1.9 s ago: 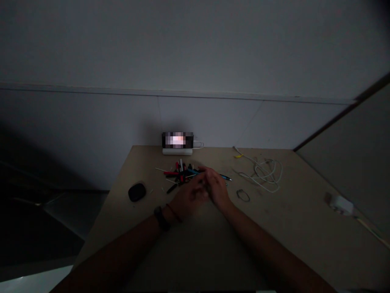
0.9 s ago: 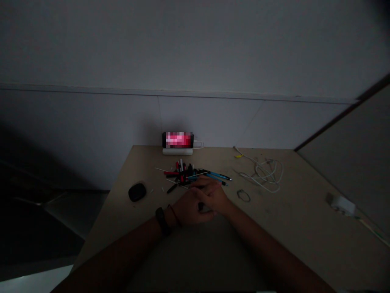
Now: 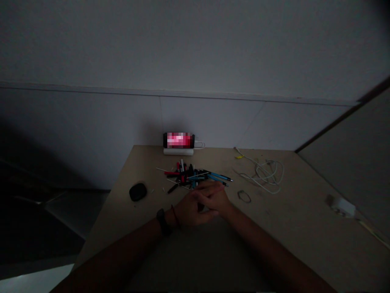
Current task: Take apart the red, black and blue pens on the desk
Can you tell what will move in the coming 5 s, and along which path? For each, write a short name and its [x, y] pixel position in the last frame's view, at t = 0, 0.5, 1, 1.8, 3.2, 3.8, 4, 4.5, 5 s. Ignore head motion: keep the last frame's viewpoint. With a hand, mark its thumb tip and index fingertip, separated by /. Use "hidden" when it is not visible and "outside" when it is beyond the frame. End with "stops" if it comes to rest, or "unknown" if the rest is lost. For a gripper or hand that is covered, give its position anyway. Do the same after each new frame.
left hand: [219, 218]/[224, 187] [218, 220]/[219, 181] [224, 254]/[236, 210] [221, 219]/[227, 217] [219, 215]/[222, 218] [219, 215]/[222, 218] [218, 213]/[222, 217] stops
right hand: [192, 194]/[194, 196] [219, 165]/[202, 174] [206, 175]/[206, 194] [219, 163]/[217, 170] [208, 180]/[204, 174] [207, 178]/[205, 170] [207, 179]/[203, 170] unknown

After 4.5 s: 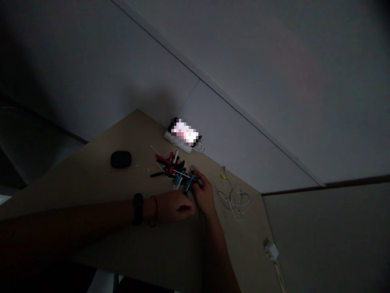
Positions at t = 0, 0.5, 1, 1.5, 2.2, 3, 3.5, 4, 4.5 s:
left hand: [190, 214]/[191, 219] [191, 216]/[192, 221] [191, 210]/[191, 215] [194, 209]/[192, 211] [194, 192]/[195, 183] [192, 178]/[191, 172] [192, 181]/[186, 182] [186, 169]/[179, 187] [183, 165]/[179, 183]

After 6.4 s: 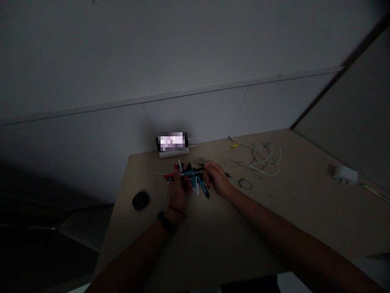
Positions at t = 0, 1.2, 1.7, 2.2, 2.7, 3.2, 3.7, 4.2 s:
right hand: [204, 164]/[206, 173] [207, 161]/[204, 166] [198, 176]/[195, 173] [198, 176]/[195, 173] [209, 161]/[206, 176] [205, 163]/[206, 176] [207, 162]/[209, 174] [208, 161]/[208, 175]

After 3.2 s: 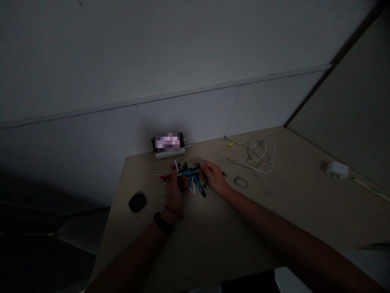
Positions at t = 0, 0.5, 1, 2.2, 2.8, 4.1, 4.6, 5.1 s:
blue pen with black grip: [185, 173] [184, 173] [184, 173] [183, 174] [184, 174] [192, 171] stops
left hand: [173, 170]/[186, 180] [174, 169]/[187, 180] [174, 170]/[186, 181] [173, 169]/[186, 182] [174, 169]/[185, 180] [183, 171]/[188, 173] [189, 173]/[194, 177] [197, 178]/[192, 176]

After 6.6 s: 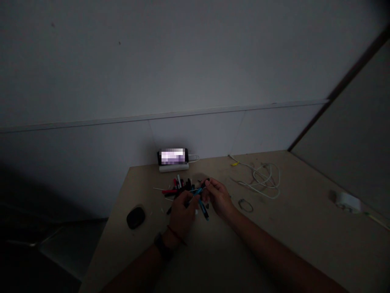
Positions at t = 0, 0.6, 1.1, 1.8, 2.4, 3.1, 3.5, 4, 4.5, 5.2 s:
blue pen with black grip: [198, 191] [201, 191] [197, 192] [201, 191] [198, 194] [197, 195] [195, 196] [194, 196] [193, 200] [189, 191]
left hand: [198, 195]/[196, 206] [197, 194]/[200, 202] [199, 195]/[199, 204] [199, 197]/[199, 208] [198, 197]/[200, 207] [198, 198]/[199, 209] [196, 197]/[200, 205] [194, 195]/[200, 203] [198, 197]/[200, 207] [188, 195]/[189, 193]
right hand: [205, 181]/[201, 185] [209, 178]/[203, 178] [200, 185]/[197, 188] [207, 177]/[203, 180] [203, 187]/[198, 184] [198, 188]/[199, 195] [201, 185]/[203, 191] [202, 185]/[201, 190] unknown

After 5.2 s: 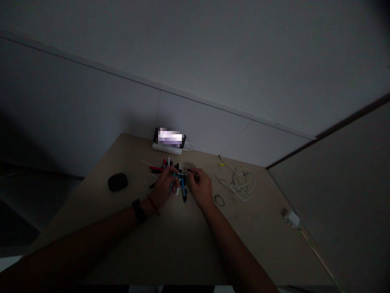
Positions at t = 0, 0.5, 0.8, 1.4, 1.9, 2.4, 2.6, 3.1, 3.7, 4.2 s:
blue pen with black grip: [177, 173] [179, 180] [180, 178] [189, 175] [191, 175] [196, 173] [196, 175] [199, 178] stops
left hand: [176, 176]/[177, 174] [178, 169]/[173, 169] [177, 168]/[172, 170] [184, 181]/[183, 174] [181, 179]/[181, 174] [180, 180]/[182, 181] [181, 186]/[185, 188] [187, 197]/[187, 204] [187, 193]/[186, 206] [188, 191]/[184, 208]
right hand: [189, 174]/[187, 170] [183, 181]/[179, 168] [180, 182]/[175, 175] [196, 169]/[198, 166] [198, 168]/[199, 163] [191, 171]/[191, 166] [190, 172]/[190, 168] [183, 181]/[177, 188] stops

